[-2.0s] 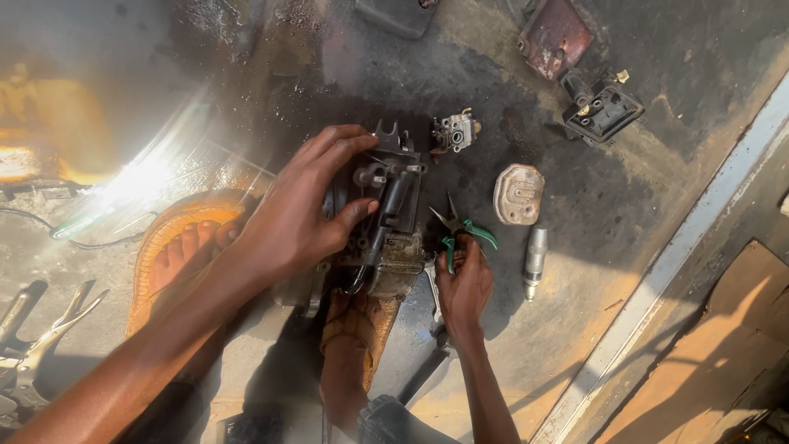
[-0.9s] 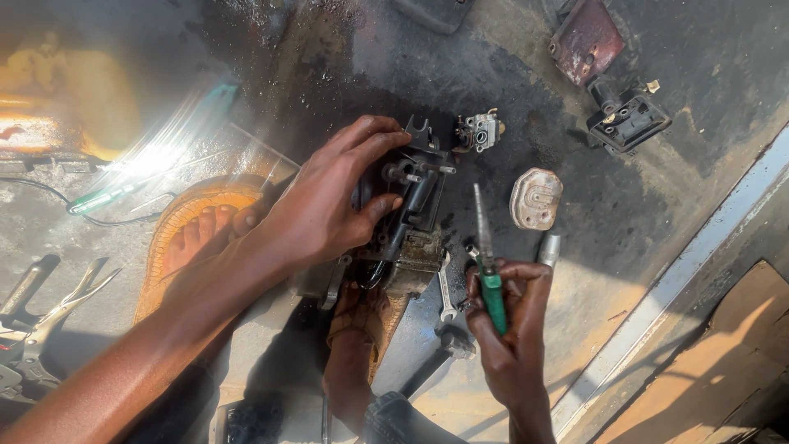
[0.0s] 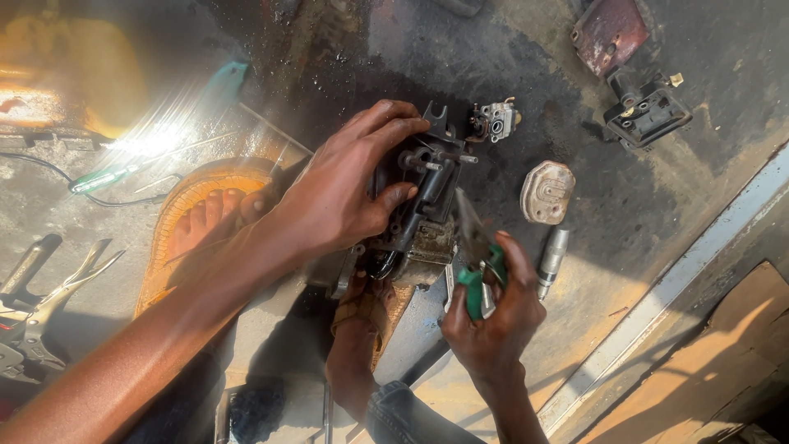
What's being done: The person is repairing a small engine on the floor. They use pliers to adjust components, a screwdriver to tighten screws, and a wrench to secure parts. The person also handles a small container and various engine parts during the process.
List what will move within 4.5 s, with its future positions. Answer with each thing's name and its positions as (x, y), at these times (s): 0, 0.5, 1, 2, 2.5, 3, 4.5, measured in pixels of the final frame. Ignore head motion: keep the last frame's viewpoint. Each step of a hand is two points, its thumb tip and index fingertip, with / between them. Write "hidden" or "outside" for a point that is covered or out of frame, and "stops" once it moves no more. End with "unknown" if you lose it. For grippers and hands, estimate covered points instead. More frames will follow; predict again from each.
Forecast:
green-handled needle-nose pliers: (478, 253) (501, 346) (464, 303) (491, 233) (490, 206) (496, 211) (496, 211)
small engine block: (401, 218) (394, 214) (389, 214) (391, 217) (412, 226) (389, 236) (368, 237)
left hand: (409, 196)/(425, 124) (403, 193)/(419, 125) (395, 190)/(413, 123) (396, 192)/(410, 128) (403, 219)/(425, 157) (381, 242)/(382, 171) (358, 146)/(354, 132)
right hand: (471, 271)/(498, 238) (477, 304)/(510, 291) (455, 286)/(472, 271) (482, 252)/(492, 245) (474, 228)/(499, 206) (396, 309)/(432, 218) (460, 190)/(462, 161)

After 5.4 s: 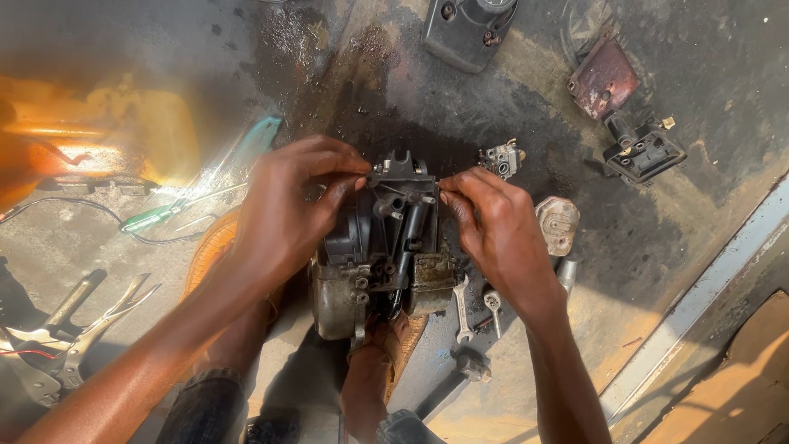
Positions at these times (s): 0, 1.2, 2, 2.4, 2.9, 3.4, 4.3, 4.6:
left hand: (354, 184)/(365, 167) (376, 188)/(382, 166) (402, 234)/(397, 173) (410, 229)/(414, 181) (401, 247)/(401, 195) (400, 240)/(376, 173) (403, 244)/(383, 186) (404, 250)/(385, 190)
right hand: (452, 200)/(443, 188) (449, 193)/(447, 183) (441, 176)/(446, 190) (436, 181)/(453, 199) (444, 213)/(449, 204) (426, 226)/(437, 179) (429, 229)/(434, 182) (447, 232)/(451, 192)

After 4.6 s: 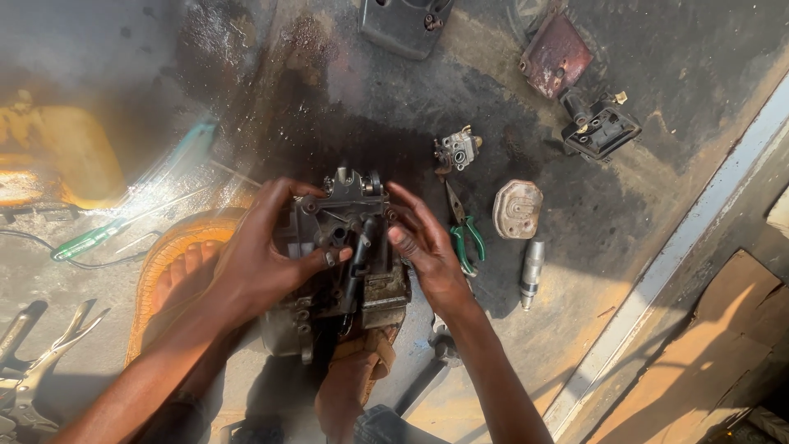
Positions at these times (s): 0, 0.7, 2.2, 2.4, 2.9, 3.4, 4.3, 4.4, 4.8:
green-handled needle-nose pliers: (462, 222) (455, 286) (424, 246) (413, 232) (481, 235) (419, 206) stops
small engine block: (341, 266) (341, 263) (344, 261) (342, 261) (342, 259) (344, 258) (344, 253) stops
left hand: (347, 258)/(323, 197) (353, 245)/(324, 189) (344, 246)/(318, 190) (344, 247)/(319, 191) (343, 246)/(318, 190) (342, 242)/(316, 191) (344, 242)/(315, 186) (348, 245)/(313, 179) (313, 197)/(318, 166)
right hand: (393, 234)/(400, 189) (445, 282)/(455, 268) (424, 264)/(438, 249) (421, 255)/(435, 241) (451, 246)/(474, 238) (416, 229)/(423, 204) (381, 198)/(399, 189) (387, 206)/(393, 192) (413, 199)/(401, 171)

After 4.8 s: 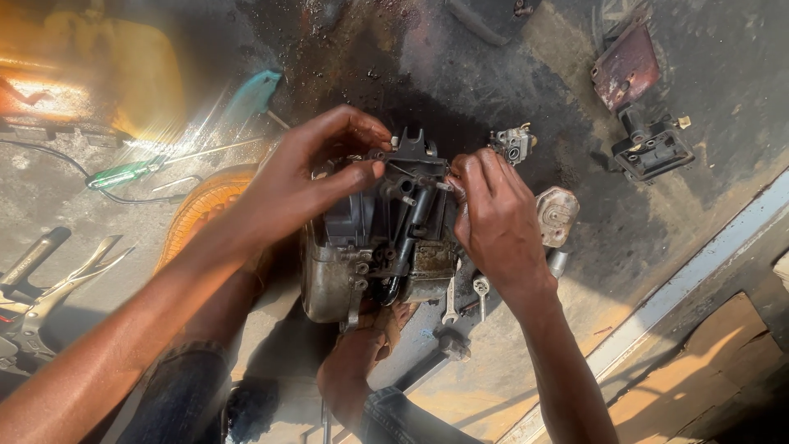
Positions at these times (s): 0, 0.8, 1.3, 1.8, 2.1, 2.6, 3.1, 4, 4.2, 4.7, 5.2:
small engine block: (382, 231) (380, 234) (378, 233) (378, 233) (378, 233) (378, 233) (372, 242) (375, 244) (374, 247) (376, 244) (380, 250)
teal T-handle wrench: (253, 97) (253, 97) hidden hidden hidden (360, 75) (511, 178) (467, 190) (487, 146) stops
left hand: (384, 174)/(391, 143) (376, 167)/(383, 145) (291, 144)/(273, 42) (259, 104)/(301, 50) (245, 79)/(309, 34) (287, 79)/outside (383, 162)/(425, 127) (349, 163)/(404, 148) (387, 172)/(410, 162) (365, 151)/(425, 142) (367, 166)/(411, 152)
right hand: (472, 193)/(466, 162) (488, 245)/(486, 250) (499, 240)/(497, 238) (482, 194)/(485, 190) (470, 202)/(472, 196) (495, 180)/(524, 142) (504, 189)/(533, 153) (445, 258)/(422, 169) (513, 195)/(536, 209) (512, 155)/(527, 157) (497, 178)/(528, 148)

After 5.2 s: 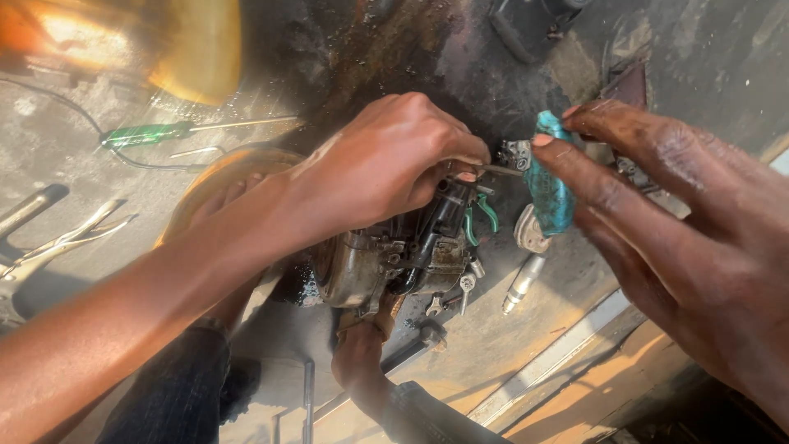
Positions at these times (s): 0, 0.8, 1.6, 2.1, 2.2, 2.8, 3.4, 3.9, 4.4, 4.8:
teal T-handle wrench: (550, 175) (533, 195) (539, 164) (544, 173) (529, 193) (543, 171) (553, 190) (537, 198) (533, 159) (536, 205)
left hand: (430, 171)/(473, 163) (428, 162)/(474, 158) (421, 161)/(472, 152) (419, 163)/(469, 151) (420, 161)/(471, 150) (418, 161)/(466, 154) (416, 165)/(463, 153) (418, 165)/(461, 156) (411, 162)/(459, 156) (443, 210)/(446, 138)
right hand: (566, 200)/(590, 177) (564, 215)/(580, 163) (577, 204)/(594, 184) (586, 225)/(531, 191) (533, 214)/(568, 171) (572, 186)/(595, 172) (572, 190)/(583, 161) (556, 236)/(583, 213) (614, 214)/(514, 178) (578, 246)/(557, 173)

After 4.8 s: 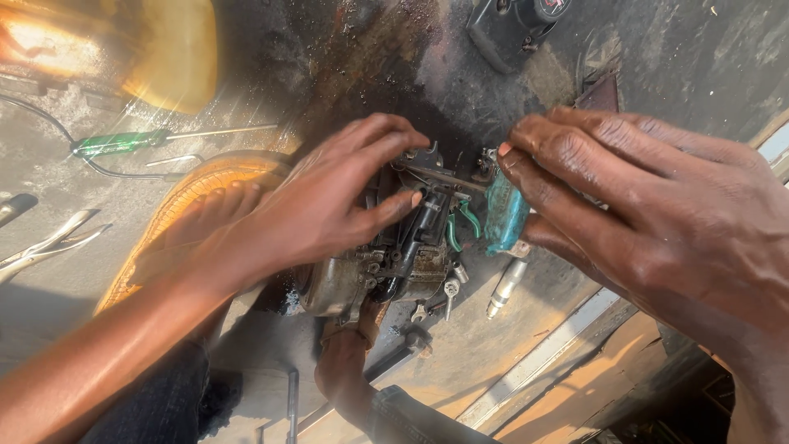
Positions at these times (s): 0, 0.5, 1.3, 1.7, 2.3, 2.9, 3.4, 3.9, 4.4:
small engine block: (382, 243) (395, 245) (395, 249) (388, 247) (383, 293) (383, 267) (381, 277) (384, 265) (387, 264)
teal T-handle wrench: (505, 210) (451, 256) (462, 210) (445, 231) (419, 260) (499, 210) (472, 221) (454, 229) (476, 226)
left hand: (417, 216)/(420, 144) (396, 282)/(386, 148) (394, 284)/(382, 149) (395, 282)/(387, 151) (393, 295)/(401, 185) (392, 292)/(391, 166) stops
right hand: (546, 249)/(524, 178) (491, 242)/(436, 195) (496, 242)/(425, 195) (442, 211)/(414, 199) (412, 253)/(375, 219) (434, 201)/(441, 162) (496, 250)/(403, 239) (446, 198)/(447, 183) (410, 235)/(407, 234)

